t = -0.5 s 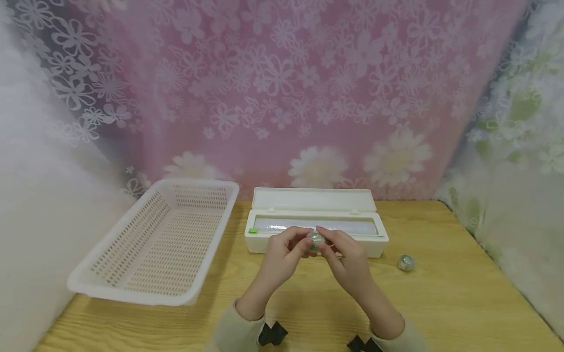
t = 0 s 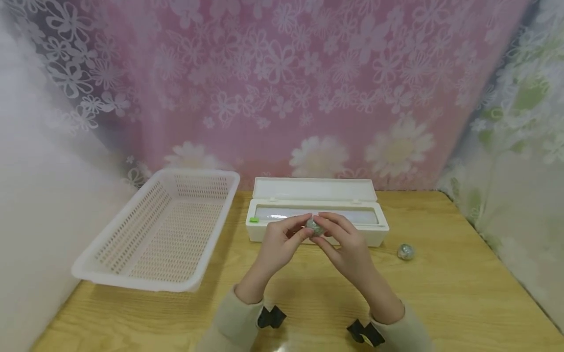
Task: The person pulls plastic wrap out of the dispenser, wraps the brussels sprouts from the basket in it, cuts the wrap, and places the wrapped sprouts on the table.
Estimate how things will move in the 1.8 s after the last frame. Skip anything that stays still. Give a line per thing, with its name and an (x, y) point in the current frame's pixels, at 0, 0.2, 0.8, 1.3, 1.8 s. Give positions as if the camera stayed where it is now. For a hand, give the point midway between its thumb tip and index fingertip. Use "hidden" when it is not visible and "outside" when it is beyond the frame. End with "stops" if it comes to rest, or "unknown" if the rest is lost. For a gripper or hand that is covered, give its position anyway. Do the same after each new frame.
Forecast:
plastic-wrapped brussels sprout: (314, 228) (315, 230) (362, 235) (390, 250) (399, 267)
left hand: (318, 222) (321, 226) (291, 237) (277, 241) (279, 243)
right hand: (319, 228) (320, 231) (367, 238) (394, 251) (402, 265)

